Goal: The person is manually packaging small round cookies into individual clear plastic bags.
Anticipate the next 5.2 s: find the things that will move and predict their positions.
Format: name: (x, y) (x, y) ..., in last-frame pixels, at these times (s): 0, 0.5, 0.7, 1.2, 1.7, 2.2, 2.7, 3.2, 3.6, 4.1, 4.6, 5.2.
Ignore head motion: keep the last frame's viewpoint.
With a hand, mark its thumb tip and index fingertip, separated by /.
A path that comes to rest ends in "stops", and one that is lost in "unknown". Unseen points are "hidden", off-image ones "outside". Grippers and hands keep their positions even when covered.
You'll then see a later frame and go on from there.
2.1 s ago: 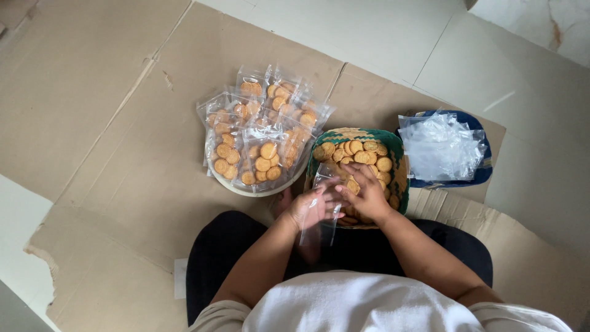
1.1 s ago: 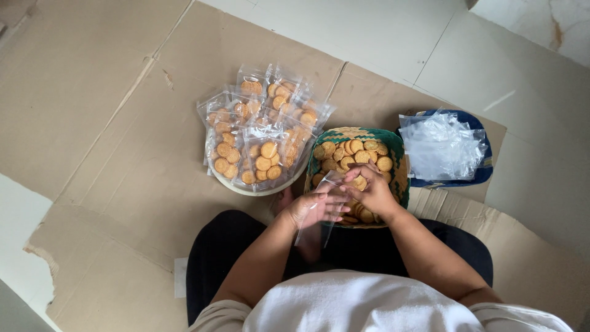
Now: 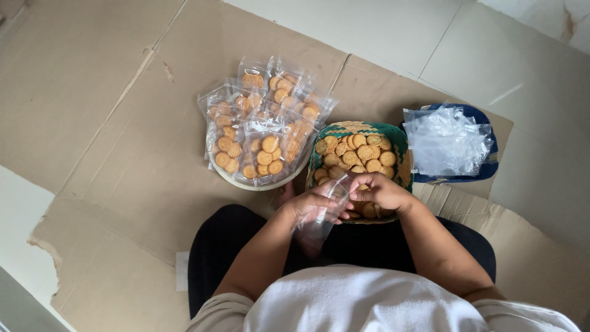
clear plastic bag: (324, 208) (335, 204) (331, 200) (308, 170) (309, 171) (311, 169) (317, 176) (328, 195) stops
small round cookie: hidden hidden hidden hidden hidden hidden (376, 173) (363, 163) (351, 183) (339, 182) stops
left hand: (335, 202)/(344, 181) (333, 181)/(338, 181) (333, 177)/(337, 177) (292, 150)/(311, 148) (291, 150)/(312, 148) (292, 147)/(313, 146) (301, 151)/(322, 153) (327, 171)/(342, 179) (328, 172)/(341, 183) (323, 165)/(339, 174) stops
right hand: (350, 201)/(350, 196) (350, 190)/(352, 189) (352, 187)/(350, 181) (384, 161)/(384, 147) (359, 203)/(363, 198) (375, 187)/(374, 181) (372, 175)/(374, 170) (369, 164)/(374, 155) (359, 178)/(357, 172) (363, 186)/(367, 173) (369, 168)/(369, 164) (374, 161)/(371, 152)

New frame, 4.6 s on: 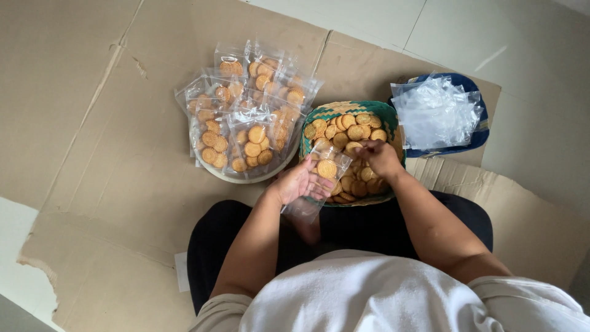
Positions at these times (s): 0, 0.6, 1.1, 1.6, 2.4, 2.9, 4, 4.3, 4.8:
clear plastic bag: (317, 181) (317, 182) (320, 184) (321, 154) (328, 155) (324, 159) (322, 165) (323, 166) (319, 170)
small round cookie: (326, 169) (327, 171) (329, 173) (314, 160) (319, 153) (323, 153) (318, 158) (315, 159) (313, 161)
small round cookie: (354, 148) (351, 144) (339, 157) (331, 147) (334, 158) (325, 168) (324, 170) (322, 172) (314, 177)
left hand: (306, 152)/(326, 160) (308, 155)/(327, 164) (310, 155)/(329, 166) (269, 140)/(311, 140) (318, 169)/(308, 143) (315, 164)/(309, 151) (315, 164)/(312, 154) (314, 164)/(311, 153) (315, 174)/(309, 158)
right hand: (357, 151)/(356, 147) (360, 144)/(357, 135) (346, 160)/(348, 152) (351, 155)/(352, 150) (352, 164)/(347, 153) (351, 175)/(339, 163) (344, 168)/(333, 158) (332, 176)/(328, 160) (335, 177)/(326, 167)

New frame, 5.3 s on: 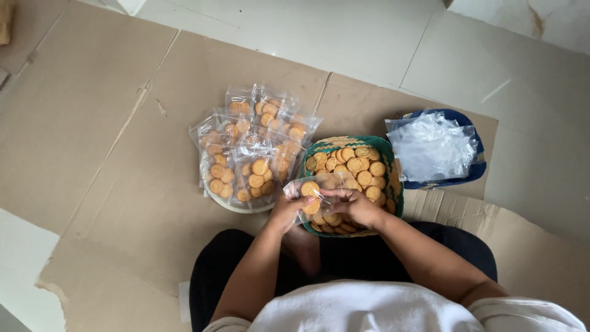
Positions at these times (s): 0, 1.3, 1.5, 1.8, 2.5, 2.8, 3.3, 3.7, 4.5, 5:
clear plastic bag: (319, 195) (319, 197) (319, 199) (311, 183) (309, 176) (309, 175) (308, 175) (309, 176) (315, 182) (317, 184)
small round cookie: (310, 190) (310, 189) (307, 192) (296, 181) (293, 177) (295, 176) (294, 175) (295, 176) (302, 180) (304, 180)
small round cookie: (312, 205) (309, 205) (308, 208) (300, 197) (298, 193) (300, 193) (299, 192) (300, 192) (303, 196) (305, 196)
left hand: (316, 199)/(309, 187) (311, 194)/(306, 187) (313, 200)/(308, 190) (302, 187)/(296, 181) (299, 183)/(293, 177) (302, 183)/(295, 177) (302, 181)/(295, 174) (301, 182)/(295, 174) (307, 188)/(301, 177) (309, 189)/(303, 177)
right hand: (329, 208)/(320, 190) (333, 205)/(321, 187) (337, 207)/(322, 191) (355, 169)/(351, 164) (344, 210)/(337, 196) (341, 210)/(342, 202) (361, 176)/(360, 172) (370, 171)/(370, 166) (366, 175)/(376, 167) (356, 181)/(357, 171)

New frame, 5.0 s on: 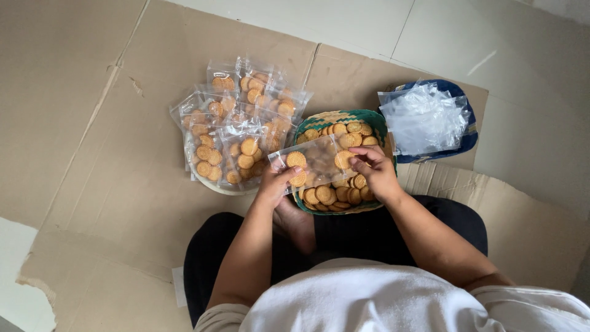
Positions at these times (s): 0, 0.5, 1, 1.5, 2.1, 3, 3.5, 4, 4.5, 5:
clear plastic bag: (310, 164) (313, 165) (317, 170) (320, 172) (304, 152) (304, 152) (306, 157) (307, 161) (313, 162) (313, 167)
small round cookie: (296, 160) (298, 161) (305, 164) (306, 167) (283, 154) (283, 155) (286, 157) (289, 159) (294, 160) (299, 162)
small round cookie: (345, 160) (335, 167) (323, 174) (321, 180) (304, 160) (304, 162) (306, 166) (308, 168) (313, 169) (315, 174)
small round cookie: hidden hidden hidden hidden hidden hidden (358, 140) (351, 145) (340, 153) (332, 162)
left hand: (302, 169)/(295, 157) (306, 170)/(299, 157) (311, 175)/(305, 163) (311, 178)/(308, 166) (290, 161)/(284, 150) (291, 163)/(283, 151) (291, 167)/(285, 154) (294, 168)/(289, 155) (298, 170)/(293, 157) (303, 172)/(298, 158)
right hand: (351, 160)/(352, 149) (344, 173)/(344, 156) (339, 183)/(335, 167) (341, 181)/(335, 172) (359, 150)/(357, 141) (359, 162)/(358, 157) (366, 141)/(370, 135) (358, 146)/(363, 141) (350, 151)/(351, 148) (337, 174)/(335, 148)

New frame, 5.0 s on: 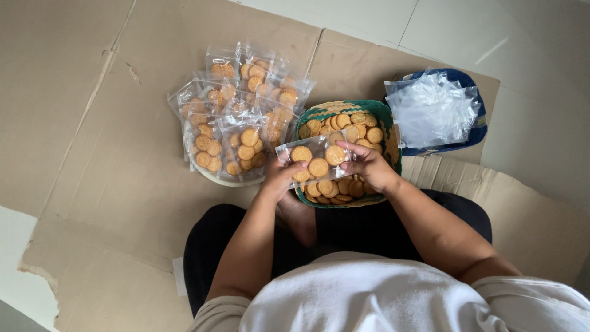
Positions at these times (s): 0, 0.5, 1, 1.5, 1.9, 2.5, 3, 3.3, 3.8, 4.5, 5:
clear plastic bag: (316, 160) (318, 160) (320, 163) (321, 164) (323, 164) (323, 162) (333, 181) (327, 188) (328, 189) (328, 189) (310, 156)
small round cookie: (301, 155) (303, 156) (304, 157) (305, 158) (308, 158) (310, 158) (312, 183) (313, 196) (316, 200) (314, 202) (305, 178)
small round cookie: (301, 173) (302, 174) (304, 177) (306, 177) (310, 177) (310, 176) (321, 200) (315, 207) (320, 211) (321, 213) (318, 184)
small round cookie: (318, 167) (320, 167) (322, 170) (323, 172) (328, 172) (328, 170) (336, 187) (334, 194) (336, 196) (335, 195) (317, 158)
small round cookie: (336, 155) (334, 152) (332, 153) (328, 159) (327, 158) (327, 157) (327, 181) (329, 181) (328, 184) (324, 183) (303, 152)
left hand: (306, 165)/(300, 151) (310, 169)/(303, 153) (313, 171)/(306, 156) (314, 174)/(309, 156) (317, 171)/(311, 156) (314, 168)/(287, 134) (323, 196)/(322, 171) (325, 196)/(325, 178) (329, 197)/(328, 180) (330, 199)/(330, 171) (309, 168)/(302, 150)
right hand: (340, 167)/(339, 142) (339, 165)/(342, 142) (339, 163)/(339, 141) (338, 165)/(339, 151) (342, 165)/(340, 157) (345, 166)/(342, 159) (341, 175)/(339, 171) (343, 192)/(339, 181) (339, 186)/(341, 184) (336, 183)/(337, 179) (364, 146)/(362, 140)

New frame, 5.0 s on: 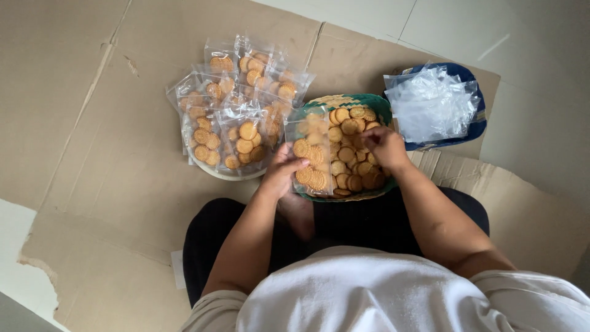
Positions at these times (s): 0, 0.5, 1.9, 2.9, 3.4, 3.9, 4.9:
clear plastic bag: (310, 153) (315, 158) (322, 175) (323, 174) (323, 173) (323, 176) (326, 181)
small round cookie: (304, 175) (305, 180) (307, 192) (307, 190) (307, 190) (308, 191) (310, 195)
small round cookie: (317, 181) (318, 186) (314, 200) stops
small round cookie: (316, 155) (318, 165) (324, 183) (325, 182) (326, 182) (326, 183) (328, 188)
small round cookie: (302, 148) (306, 156) (319, 171) (320, 170) (320, 170) (321, 171) (326, 176)
small round cookie: hidden hidden (354, 138) (352, 140) (348, 148) (335, 166) (341, 180)
left hand: (309, 165)/(302, 147) (311, 169)/(305, 150) (322, 186)/(321, 164) (321, 185)/(321, 163) (320, 184)/(321, 163) (322, 184)/(323, 163) (324, 187)/(325, 167)
right hand: (363, 143)/(361, 137) (360, 169)/(366, 160) (355, 141)/(361, 131) (354, 144)/(358, 132) (353, 149)/(352, 142) (344, 172)/(341, 160) (346, 183)/(339, 172)

